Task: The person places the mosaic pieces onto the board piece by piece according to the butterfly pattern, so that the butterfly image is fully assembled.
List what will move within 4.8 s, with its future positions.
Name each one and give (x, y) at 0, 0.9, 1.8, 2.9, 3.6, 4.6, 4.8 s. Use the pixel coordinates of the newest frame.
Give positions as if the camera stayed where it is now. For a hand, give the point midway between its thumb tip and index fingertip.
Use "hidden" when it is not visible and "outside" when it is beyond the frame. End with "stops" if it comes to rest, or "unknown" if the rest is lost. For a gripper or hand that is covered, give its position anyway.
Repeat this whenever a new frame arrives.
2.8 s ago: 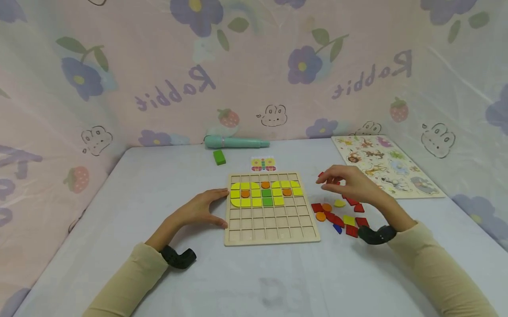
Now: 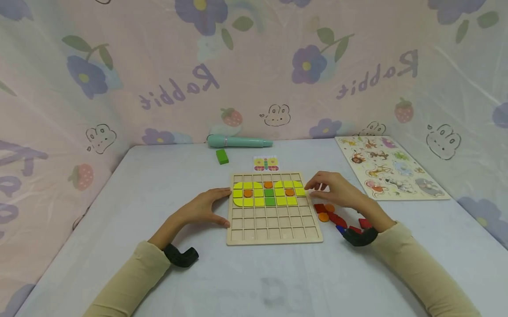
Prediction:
yellow quarter-circle tile: hidden (338, 199) (301, 200) stops
red quarter-circle tile: (325, 177) (325, 177) (325, 177) (325, 177) (326, 176) (283, 181) (257, 198)
right hand: (312, 194) (341, 201) (304, 201) (305, 201) (330, 178) (284, 184) (259, 200)

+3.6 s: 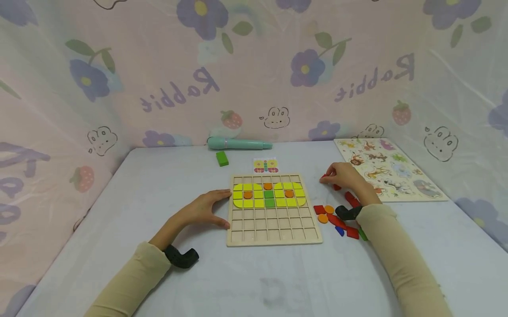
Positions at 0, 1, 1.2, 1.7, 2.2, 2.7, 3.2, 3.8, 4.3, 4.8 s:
red quarter-circle tile: (325, 178) (283, 182) (257, 199) (237, 213) stops
right hand: (329, 179) (284, 185) (259, 201) (237, 216) (237, 218) (239, 216) (292, 201) (333, 205) (328, 207) (323, 208)

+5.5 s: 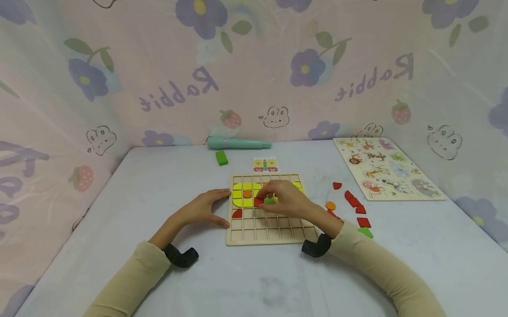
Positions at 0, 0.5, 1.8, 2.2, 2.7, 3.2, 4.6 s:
red square tile: (259, 202) (250, 212) stops
red square tile: (351, 232) (351, 232) (351, 232) (351, 232) (346, 211) (276, 202) (259, 212)
right hand: (261, 205) (249, 214) (331, 213) (355, 232) (349, 215) (279, 205) (277, 202)

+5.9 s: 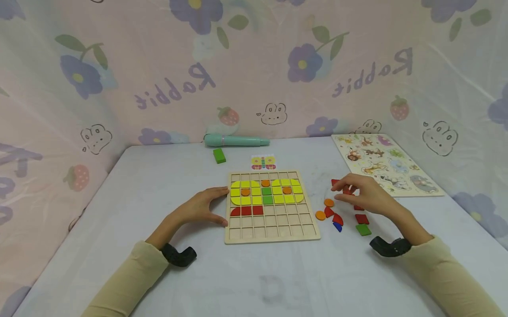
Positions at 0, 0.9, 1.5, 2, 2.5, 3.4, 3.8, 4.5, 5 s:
green square tile: (364, 230) (341, 217) (273, 207) (268, 209) stops
red square tile: (353, 199) (353, 199) (353, 199) (353, 199) (353, 199) (353, 199) (353, 200) (286, 202) (281, 209)
right hand: (339, 197) (343, 221) (274, 210) (269, 212) (269, 210) (354, 196) (356, 201) (289, 203) (282, 211)

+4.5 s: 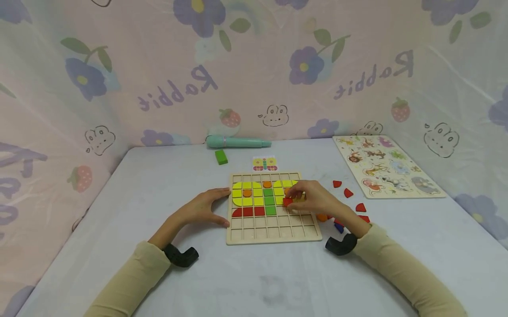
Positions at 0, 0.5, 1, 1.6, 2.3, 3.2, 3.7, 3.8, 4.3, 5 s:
red square tile: (364, 219) (364, 219) (364, 219) (364, 219) (334, 211) (293, 209) stops
red quarter-circle tile: (337, 184) (337, 184) (337, 184) (337, 184) (337, 184) (337, 184) (337, 184) (336, 184) (336, 183) (323, 185)
right hand: (290, 204) (283, 212) (304, 208) (373, 225) (340, 213) (296, 210) (300, 202) (308, 193) (334, 185) (323, 188)

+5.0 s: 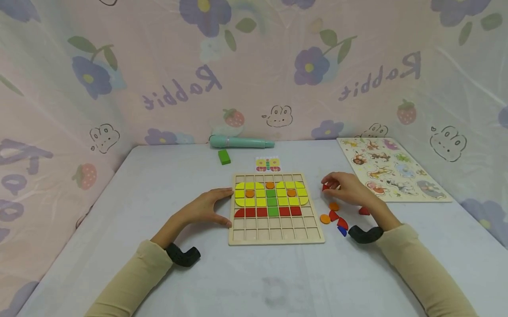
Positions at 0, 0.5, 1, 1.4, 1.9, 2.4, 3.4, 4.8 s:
red quarter-circle tile: (326, 187) (308, 207) stops
red quarter-circle tile: (352, 195) (352, 195) (352, 195) (352, 195) (352, 195) (351, 195) (349, 195) (311, 221)
right hand: (326, 190) (308, 210) (309, 210) (309, 212) (308, 212) (340, 196) (352, 199) (314, 223)

